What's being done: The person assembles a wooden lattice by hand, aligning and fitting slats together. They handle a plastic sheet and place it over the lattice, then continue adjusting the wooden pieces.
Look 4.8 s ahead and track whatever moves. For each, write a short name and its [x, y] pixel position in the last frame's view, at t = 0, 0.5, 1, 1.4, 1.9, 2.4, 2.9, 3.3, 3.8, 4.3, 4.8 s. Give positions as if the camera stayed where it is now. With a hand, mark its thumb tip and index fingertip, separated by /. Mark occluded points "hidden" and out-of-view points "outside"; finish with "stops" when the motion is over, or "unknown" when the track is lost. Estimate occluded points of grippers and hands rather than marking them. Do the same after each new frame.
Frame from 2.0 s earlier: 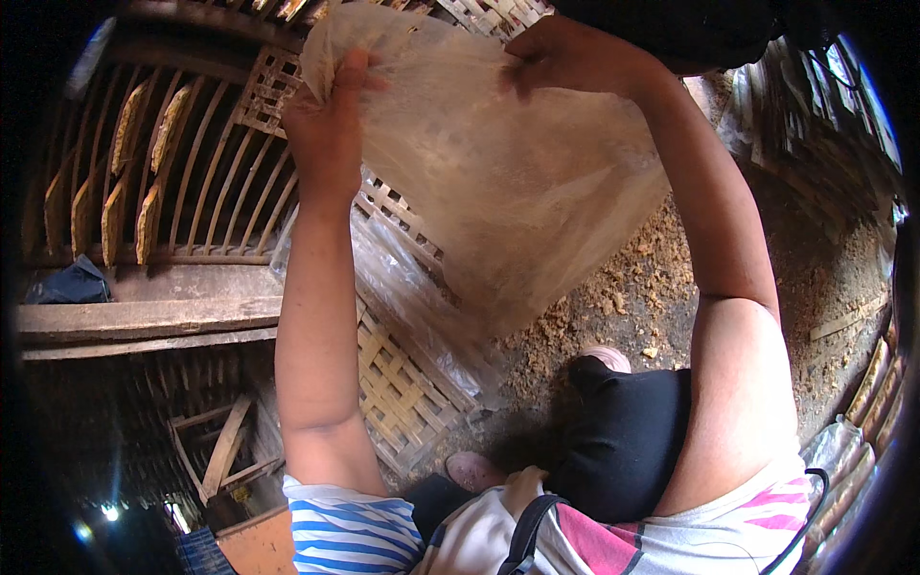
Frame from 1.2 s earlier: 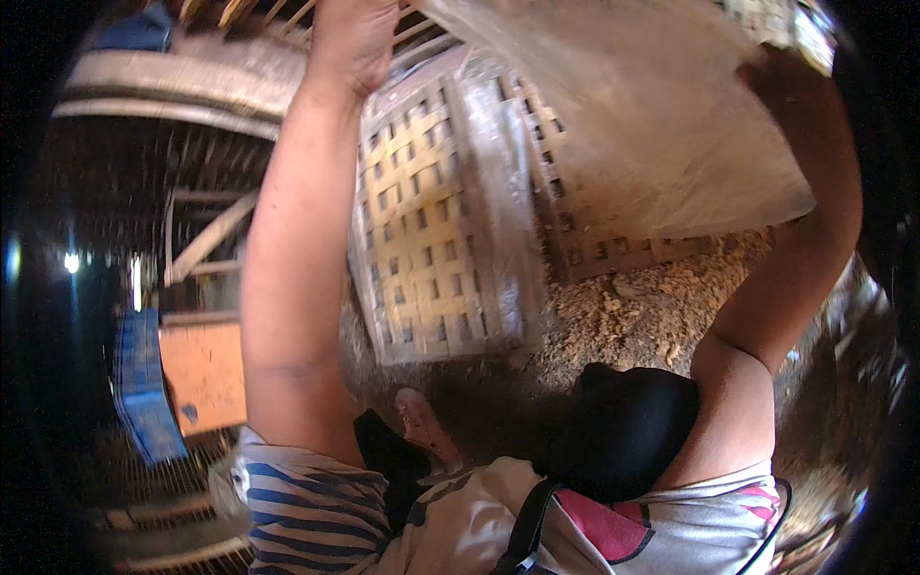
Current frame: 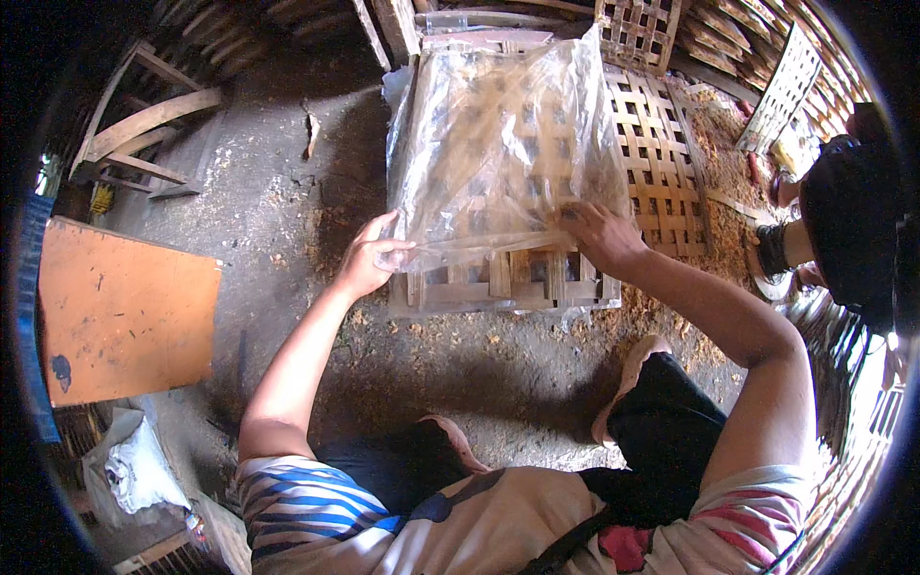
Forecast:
translucent plastic sheet: [500, 151] [506, 174] [514, 166] [504, 166] [515, 166] stops
woven wooden lattice panel: [643, 161] [643, 161] [643, 161] [643, 161] [643, 161] [643, 161] [633, 157] [650, 166] [764, 121] [739, 118] [727, 131]
left hand: [398, 257]/[410, 248] [367, 189]/[389, 173] [405, 143]/[399, 145] [396, 141]/[376, 141] [445, 161]/[435, 125] [438, 163]/[429, 126] [434, 162]/[424, 125] [435, 164]/[423, 125] [460, 100]/[421, 72] [758, 8]/outside [779, 99]/[734, 20]
right hand: [573, 246]/[558, 220] [613, 124]/[622, 118] [603, 79]/[606, 84] [587, 78]/[594, 87] [660, 166]/[677, 160] [694, 201]/[701, 202] [690, 183]/[696, 185] [692, 149]/[693, 164] [814, 170]/[801, 171] [784, 153]/[771, 150] [773, 114]/[762, 102]

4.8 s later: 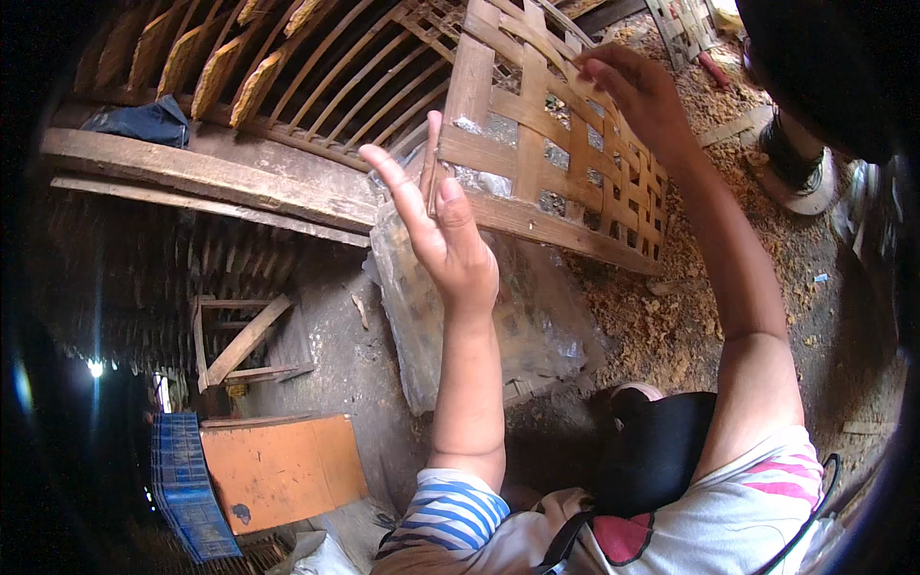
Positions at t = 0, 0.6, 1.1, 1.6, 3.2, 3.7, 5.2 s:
woven wooden lattice panel: [575, 144] [589, 104] [611, 90] [581, 149] [565, 142] [563, 140] [548, 150]
left hand: [442, 185]/[368, 149] [487, 204]/[410, 130] [543, 210]/[455, 112] [474, 222]/[403, 157] [456, 228]/[392, 168] [457, 217]/[392, 160] [435, 238]/[369, 191]
right hand: [591, 68]/[579, 62] [520, 146]/[522, 210] [538, 161]/[541, 215] [624, 149]/[635, 181] [552, 219]/[520, 195] [573, 206]/[569, 214] [587, 252]/[560, 245]

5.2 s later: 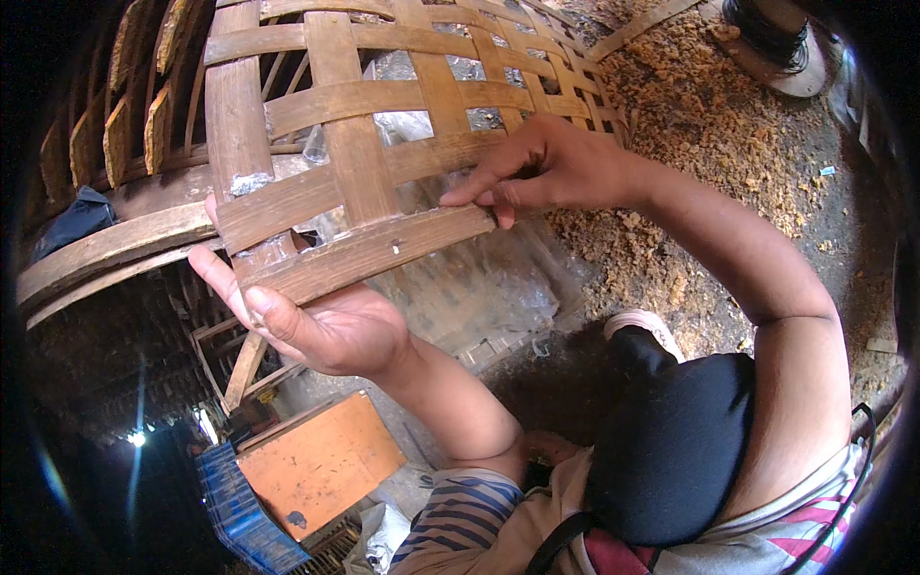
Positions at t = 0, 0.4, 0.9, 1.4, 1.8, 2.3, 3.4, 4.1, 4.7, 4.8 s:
woven wooden lattice panel: [438, 79] [437, 84] [431, 91] [428, 94] [441, 95] [449, 90] [446, 104] [453, 98] stops
left hand: [244, 300]/[205, 248] [244, 302]/[207, 246] [245, 297]/[209, 248] [245, 293]/[213, 249] [266, 274]/[222, 245] [259, 275]/[217, 237] [262, 273]/[231, 235] stops
right hand: [493, 202]/[456, 203] [498, 192]/[479, 189] [470, 175]/[498, 187] [477, 179]/[496, 185] [556, 140]/[564, 147] [508, 195]/[532, 200] [527, 187]/[506, 185] [516, 183]/[533, 187] [547, 140]/[548, 134] [577, 133]/[585, 121]

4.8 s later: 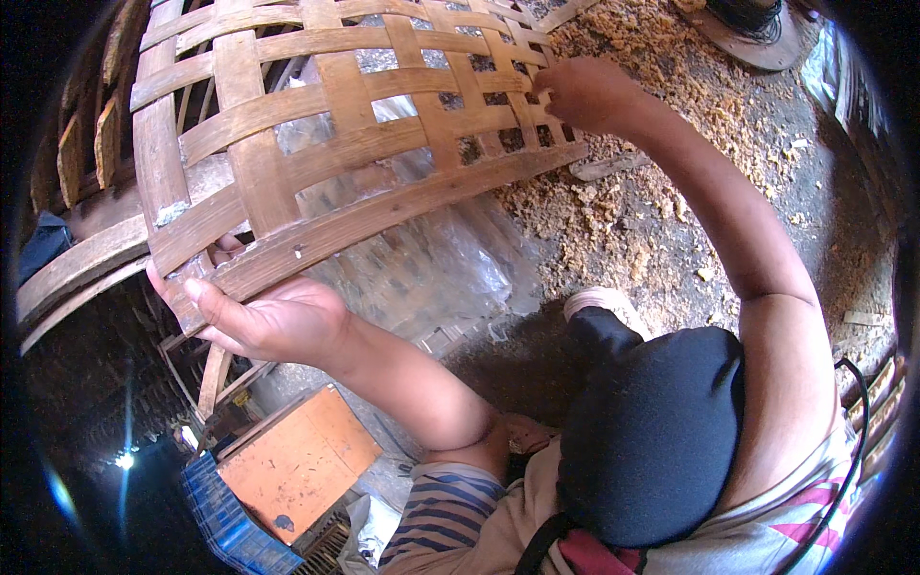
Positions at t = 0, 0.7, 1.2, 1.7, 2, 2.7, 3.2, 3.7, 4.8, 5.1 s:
right hand: [522, 107]/[532, 94] [487, 171]/[508, 167] [505, 153]/[512, 158] [551, 122]/[541, 116] [538, 146]/[520, 143] [516, 144]/[519, 145] [550, 142]/[558, 142] [513, 140]/[511, 146] [492, 160]/[518, 163] [509, 148]/[522, 149]

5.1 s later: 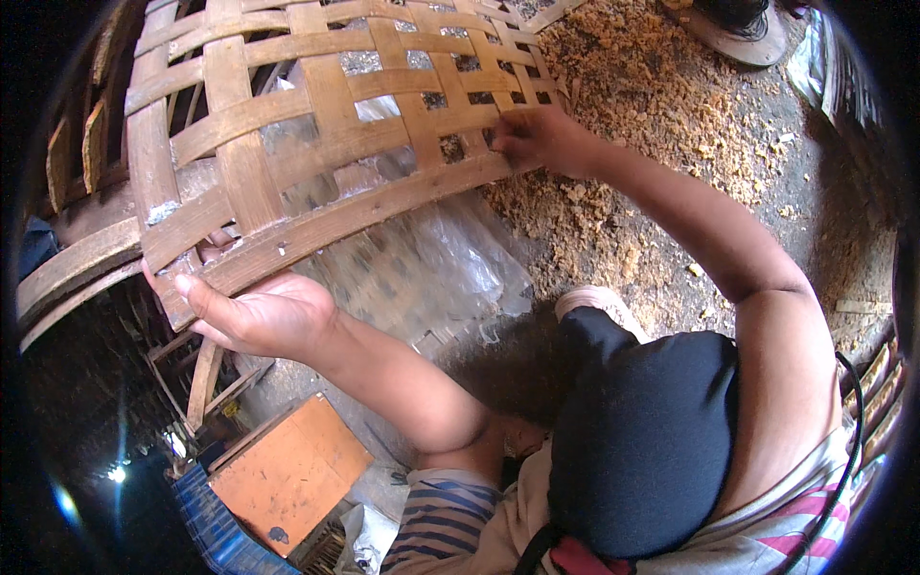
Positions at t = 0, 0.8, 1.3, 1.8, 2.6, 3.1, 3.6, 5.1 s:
woven wooden lattice panel: [371, 83] [360, 83] [439, 48] [437, 62] [440, 66] [437, 63] [426, 77] [439, 73]
left hand: [175, 280]/[151, 249] [189, 268]/[180, 248] [166, 388]/[145, 314] [186, 403]/[164, 326] [197, 406]/[163, 346] [190, 414]/[162, 347] [187, 389]/[163, 336] [176, 390]/[146, 345]
right hand: [497, 146]/[510, 147] [547, 109]/[557, 74] unknown

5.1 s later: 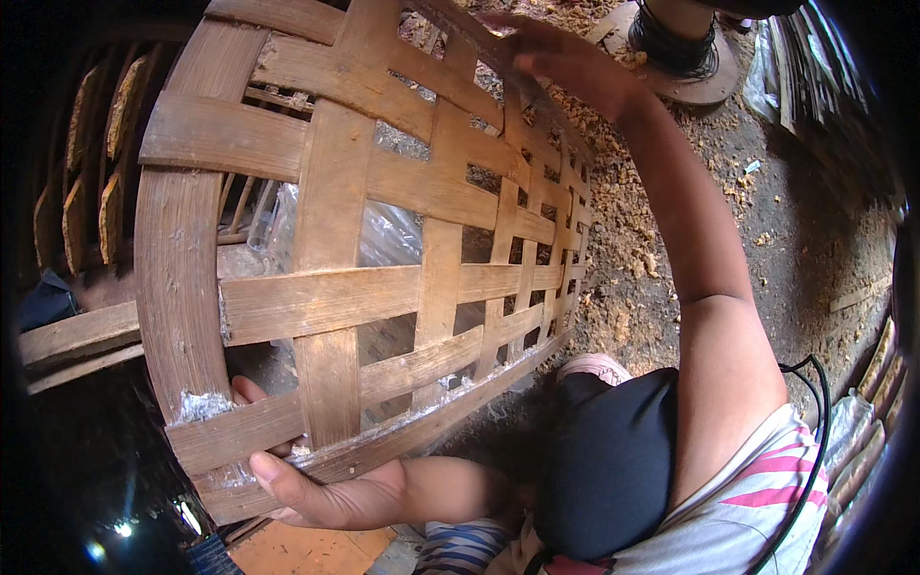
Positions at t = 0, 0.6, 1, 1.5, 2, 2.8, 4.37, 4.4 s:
woven wooden lattice panel: [431, 216] [424, 224] [412, 230] [416, 228] [412, 235] [430, 241] [386, 191] [392, 195]
left hand: [245, 463]/[202, 425] [235, 430]/[208, 396] [239, 419]/[217, 389] [237, 423]/[218, 395] [240, 417]/[223, 389] [237, 409]/[222, 387] [183, 186]/[167, 137] [184, 192]/[167, 132]
right hand: [510, 68]/[491, 31] [500, 101]/[480, 63] [542, 119]/[531, 97] [490, 110]/[484, 89] [563, 112]/[562, 101] [530, 138]/[519, 111] [552, 244]/[553, 219] [547, 254]/[546, 229]

